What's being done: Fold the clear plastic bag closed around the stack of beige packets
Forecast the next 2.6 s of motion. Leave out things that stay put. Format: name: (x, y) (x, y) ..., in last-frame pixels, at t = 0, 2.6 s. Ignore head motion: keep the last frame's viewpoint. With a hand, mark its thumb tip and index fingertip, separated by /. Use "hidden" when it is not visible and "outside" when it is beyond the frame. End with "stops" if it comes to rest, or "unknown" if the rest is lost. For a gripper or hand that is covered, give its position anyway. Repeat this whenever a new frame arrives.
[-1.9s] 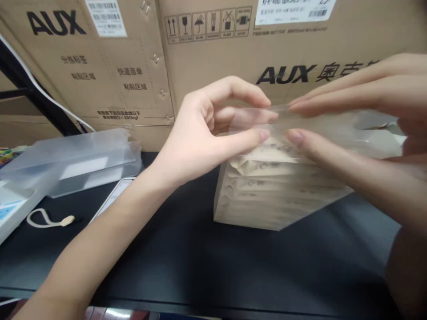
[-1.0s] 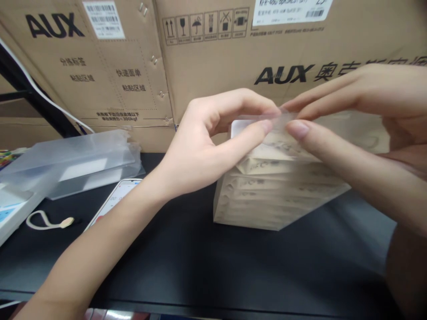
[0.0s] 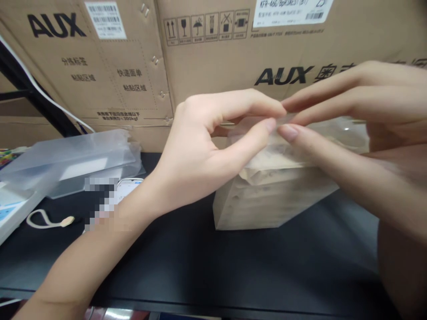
left hand: (283, 124)/(297, 123) (315, 133)/(298, 130)
right hand: (293, 128)/(286, 134) (294, 130)/(301, 139)

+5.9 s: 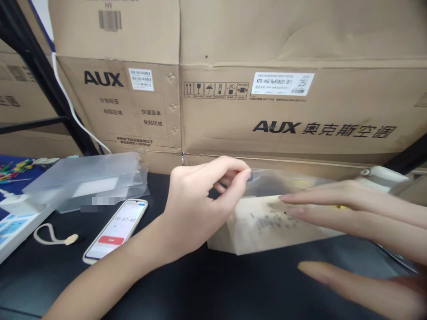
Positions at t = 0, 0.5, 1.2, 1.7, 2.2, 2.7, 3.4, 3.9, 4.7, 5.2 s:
clear plastic bag of beige packets: (270, 218) (250, 206) (252, 208) (250, 207) (249, 207) (247, 208) (246, 209) (246, 210) (240, 211) (234, 206)
left hand: (243, 174)/(248, 179) (245, 172)/(250, 177) (249, 189)/(257, 187) (253, 197)/(261, 187) (247, 189)/(256, 189) (241, 187)/(251, 185) (248, 196)/(258, 192) (242, 194)/(257, 196) (239, 189)/(250, 185) (234, 187)/(236, 186)

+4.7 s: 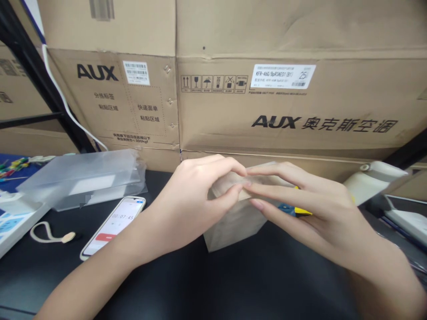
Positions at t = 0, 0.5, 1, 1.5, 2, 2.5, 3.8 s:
clear plastic bag of beige packets: (238, 206) (232, 202) (233, 206) (237, 216) (239, 219) (246, 232) (244, 231)
left hand: (237, 184)/(249, 179) (232, 182)/(234, 181) (241, 198)/(251, 183) (250, 219)/(298, 194) (247, 223)/(287, 198) (247, 240)/(301, 222) (248, 234)/(290, 216)
right hand: (261, 206)/(241, 192) (270, 177)/(271, 168) (268, 170)/(269, 155) (270, 176)/(269, 160) (274, 184)/(271, 163) (285, 199)/(295, 204) (282, 198)/(288, 193)

